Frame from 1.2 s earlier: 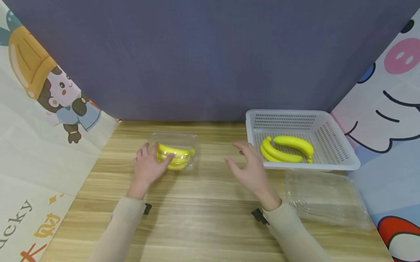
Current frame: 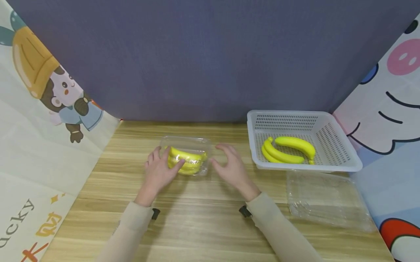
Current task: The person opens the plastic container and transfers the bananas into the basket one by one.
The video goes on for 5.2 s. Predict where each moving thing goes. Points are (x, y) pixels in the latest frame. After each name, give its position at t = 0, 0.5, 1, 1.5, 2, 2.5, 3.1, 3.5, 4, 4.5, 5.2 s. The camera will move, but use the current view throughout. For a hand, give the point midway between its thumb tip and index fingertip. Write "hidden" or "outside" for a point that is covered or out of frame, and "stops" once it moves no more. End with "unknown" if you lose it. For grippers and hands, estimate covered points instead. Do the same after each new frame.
clear plastic clamshell container: (184, 155) (189, 157) (193, 158) (197, 158) (202, 160) (206, 161) (209, 162) stops
bunch of three yellow bananas: (186, 161) (190, 162) (194, 163) (197, 164) (202, 165) (205, 167) (210, 168) stops
right hand: (214, 153) (208, 159) (208, 163) (215, 163) (221, 167) (222, 172) (220, 174) (221, 173) (222, 172) stops

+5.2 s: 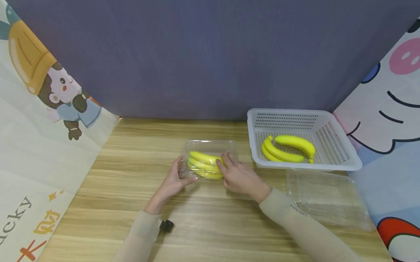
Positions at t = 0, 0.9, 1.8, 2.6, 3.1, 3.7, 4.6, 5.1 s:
right hand: (223, 169) (224, 168) (224, 165) (225, 159) (226, 151) (233, 140) (240, 128) (244, 126)

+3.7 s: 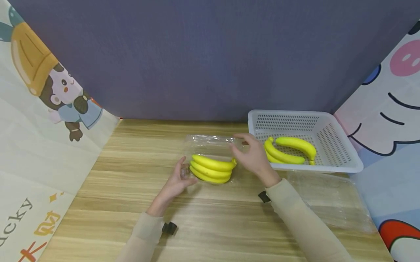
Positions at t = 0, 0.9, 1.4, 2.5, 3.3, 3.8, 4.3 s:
right hand: (233, 141) (241, 129) (245, 128) (235, 137) (222, 153) (218, 160) (215, 164)

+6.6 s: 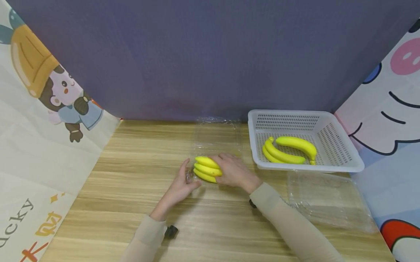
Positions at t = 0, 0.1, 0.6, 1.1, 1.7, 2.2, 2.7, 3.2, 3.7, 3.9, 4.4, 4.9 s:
bunch of three yellow bananas: (215, 170) (214, 169) (213, 166) (212, 164) (213, 158) (214, 153) (221, 146) (229, 140) (241, 132) (245, 130) (260, 122) (267, 122)
right hand: (213, 169) (214, 169) (213, 166) (213, 163) (215, 158) (219, 152) (226, 146) (235, 139) (247, 131) (251, 129) (267, 122) (275, 121)

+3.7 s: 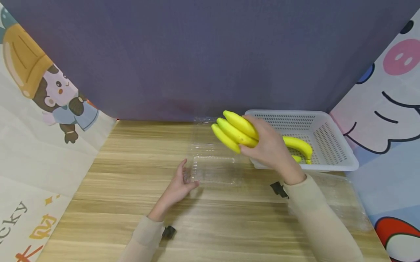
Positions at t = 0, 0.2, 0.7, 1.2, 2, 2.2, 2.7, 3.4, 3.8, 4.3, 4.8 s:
bunch of three yellow bananas: (238, 132) (241, 130) (256, 122) (263, 122) (269, 124) (272, 127) (275, 133) (277, 138) (277, 140) (276, 144) (274, 148)
right hand: (244, 131) (248, 128) (263, 122) (271, 121) (277, 121) (279, 124) (281, 128) (281, 132) (280, 135) (277, 140) (275, 149)

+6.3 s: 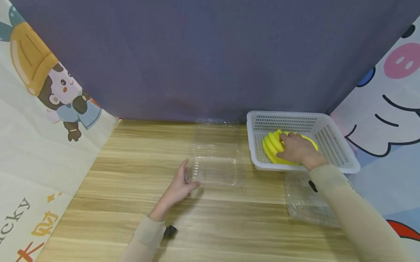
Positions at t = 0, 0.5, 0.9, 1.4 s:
right hand: (281, 147) (275, 147) (276, 140) (281, 137)

